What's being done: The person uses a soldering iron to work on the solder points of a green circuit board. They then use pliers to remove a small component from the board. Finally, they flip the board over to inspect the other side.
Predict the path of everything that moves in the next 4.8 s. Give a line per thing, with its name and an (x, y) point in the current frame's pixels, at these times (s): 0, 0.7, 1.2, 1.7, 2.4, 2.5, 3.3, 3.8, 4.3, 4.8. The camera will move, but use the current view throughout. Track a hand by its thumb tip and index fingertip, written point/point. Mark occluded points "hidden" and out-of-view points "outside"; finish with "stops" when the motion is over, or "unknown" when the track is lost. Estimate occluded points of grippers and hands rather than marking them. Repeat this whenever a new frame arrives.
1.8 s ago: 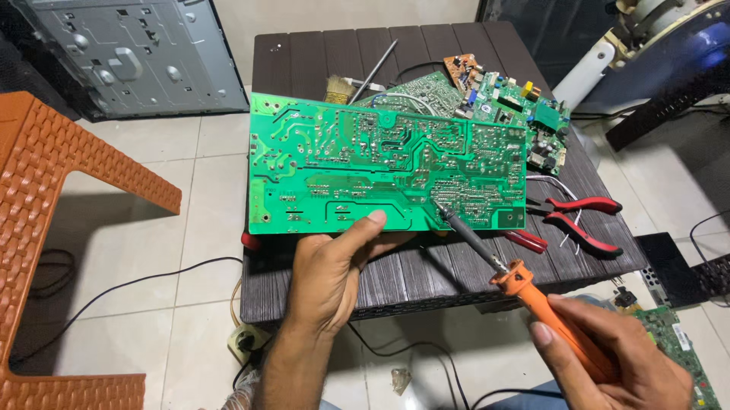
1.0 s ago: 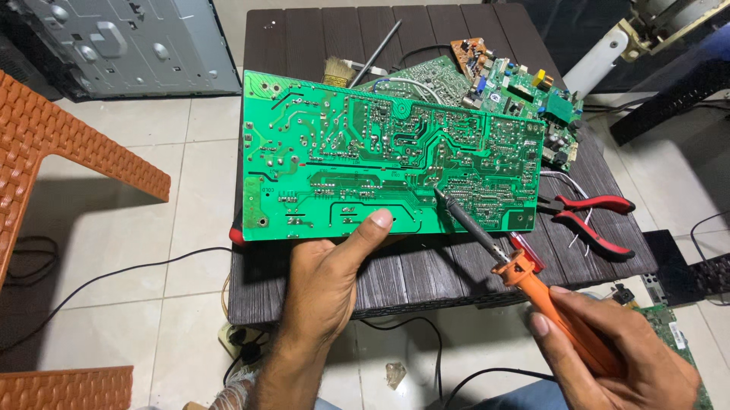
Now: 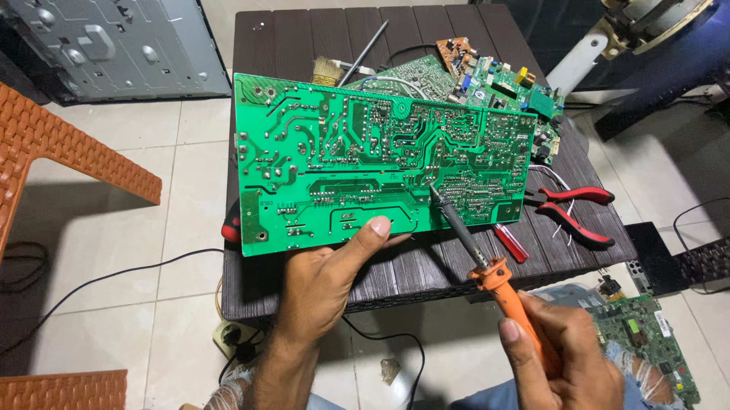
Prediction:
large green circuit board: (388, 164) (389, 171) (391, 175) (390, 176) (390, 177) (390, 177) (386, 180) (385, 180) (376, 172) (372, 171)
orange-handled soldering iron: (498, 284) (473, 291) (469, 293) (467, 293) (463, 295) (462, 295) (459, 292) (465, 291) (499, 295) (492, 278)
left hand: (384, 223)/(392, 201) (389, 230)/(403, 218) (390, 232)/(405, 219) (389, 233)/(408, 220) (390, 235)/(407, 223) (388, 234)/(406, 224) (389, 234)/(402, 217) (386, 234)/(401, 220) (378, 224)/(384, 204) (377, 226)/(383, 205)
right hand: (511, 325)/(524, 305) (478, 330)/(469, 340) (472, 330)/(462, 345) (469, 330)/(457, 346) (467, 330)/(452, 340) (466, 329)/(451, 341) (468, 327)/(448, 340) (479, 328)/(448, 337) (501, 340)/(529, 319) (500, 326)/(527, 303)

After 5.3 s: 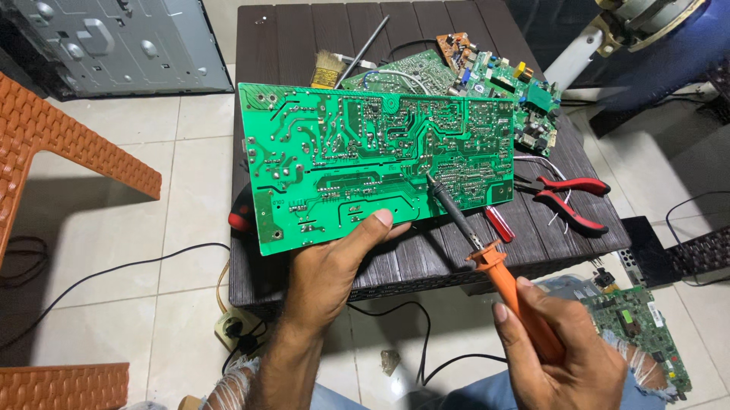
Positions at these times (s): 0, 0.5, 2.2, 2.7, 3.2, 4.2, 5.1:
large green circuit board: (381, 163) (384, 166) (390, 158) (390, 163) (391, 164) (397, 167) (400, 168)
orange-handled soldering iron: (495, 266) (498, 267) hidden (580, 172) (565, 160) (565, 140) (565, 136)
left hand: (386, 214)/(393, 198) (389, 219)/(404, 212) (389, 203)/(383, 175) (382, 213)/(363, 175) (382, 214)/(367, 175) (383, 219)/(378, 186) (383, 221)/(378, 189)

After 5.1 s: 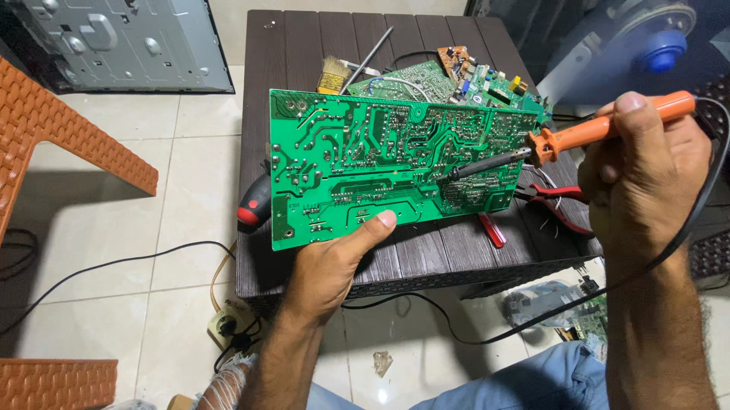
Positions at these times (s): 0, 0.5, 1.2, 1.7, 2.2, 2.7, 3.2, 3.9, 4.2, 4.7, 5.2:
large green circuit board: (404, 167) (402, 168) (397, 166) (396, 166) (386, 156) (382, 156) stops
orange-handled soldering iron: (557, 142) (556, 142) (555, 165) (552, 196) (600, 211) (500, 253) (493, 256) (482, 260) (483, 259) (515, 256) (486, 261)
left hand: (387, 216)/(382, 187) (387, 217)/(383, 188) (387, 217)/(379, 182) (387, 216)/(379, 181) (384, 207)/(375, 180) (382, 204)/(372, 178) (381, 206)/(368, 172) (383, 209)/(374, 180) stops
right hand: (630, 97)/(604, 119) (628, 95)/(602, 118) (630, 137)/(603, 157) (631, 186)/(607, 205) (680, 237)/(664, 232) (541, 319)/(557, 296) (524, 325)/(537, 297) (505, 325)/(514, 301) (512, 323)/(520, 304) (564, 317)/(567, 292) (523, 333)/(536, 308)

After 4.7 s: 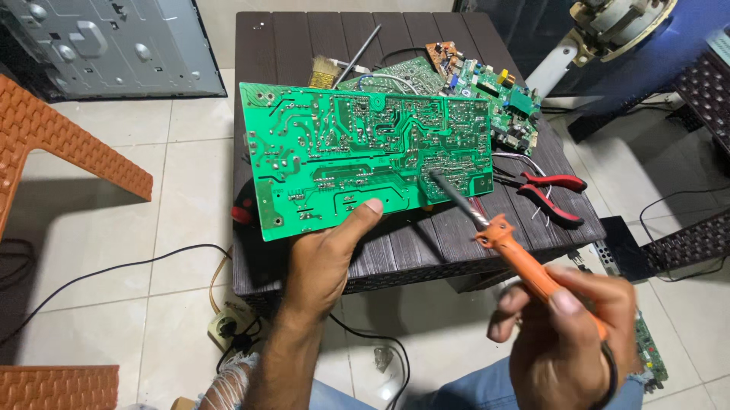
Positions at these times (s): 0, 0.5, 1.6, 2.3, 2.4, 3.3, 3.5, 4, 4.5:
large green circuit board: (372, 154) (372, 156) (377, 162) (389, 167) (390, 167) (378, 165) (380, 165) (399, 172) (402, 177)
orange-handled soldering iron: (506, 245) (479, 251) (442, 264) (450, 265) (460, 261) (572, 249) (536, 242) (588, 207) (576, 197)
left hand: (375, 204)/(369, 179) (375, 205)/(368, 179) (378, 209)/(377, 182) (382, 213)/(380, 181) (383, 214)/(379, 180) (381, 211)/(372, 178) (380, 212)/(366, 176) (386, 217)/(378, 186) (385, 220)/(384, 190)
right hand: (555, 301)/(558, 277) (517, 319)/(528, 295) (435, 318)/(435, 319) (435, 325)/(440, 330) (451, 328)/(462, 339) (629, 316)/(630, 280) (595, 298)/(589, 267) (701, 208)/(656, 209) (690, 184)/(644, 194)

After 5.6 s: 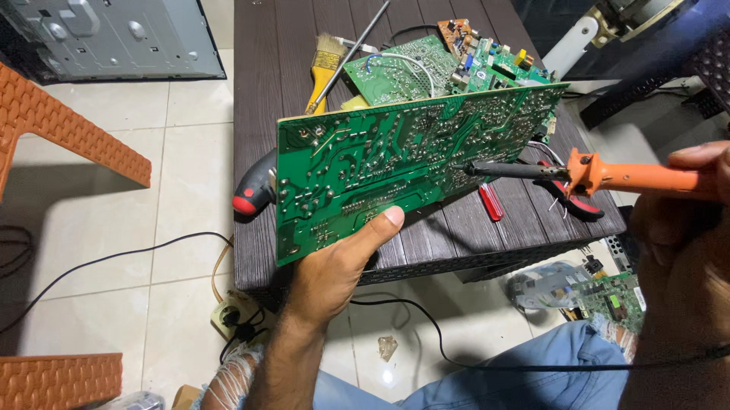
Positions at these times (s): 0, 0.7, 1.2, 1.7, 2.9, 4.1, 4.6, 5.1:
large green circuit board: (415, 163) (416, 163) (413, 161) (413, 162) (403, 156) (382, 146) stops
orange-handled soldering iron: (600, 175) (597, 176) (598, 177) (577, 188) (503, 266) (508, 253) (504, 252) (512, 247)
left hand: (394, 210)/(391, 177) (395, 210)/(391, 176) (393, 211)/(389, 176) (394, 210)/(385, 170) (397, 207)/(385, 165) (385, 193)/(374, 162) stops
right hand: outside/(679, 166) outside/(677, 166) (729, 159)/(675, 170) (699, 179)/(649, 194) (514, 333)/(516, 304) (547, 317)/(544, 284) (543, 308)/(540, 284) (561, 292)/(551, 279)

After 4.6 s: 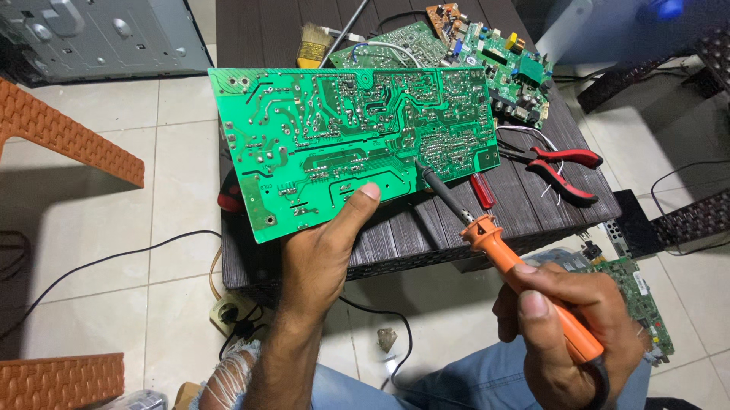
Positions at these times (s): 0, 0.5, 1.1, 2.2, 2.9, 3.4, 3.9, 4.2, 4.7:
orange-handled soldering iron: (493, 244) (501, 238) (514, 229) (462, 261) (475, 259) (499, 243) (527, 225) (509, 254) (487, 254)
right hand: (531, 300)/(529, 275) (550, 284)/(541, 270) (577, 252)/(559, 251) (478, 327)/(465, 297) (490, 315)/(485, 292) (545, 287)/(532, 273) (592, 250)/(566, 240) (551, 320)/(546, 285) (516, 316)/(514, 284)

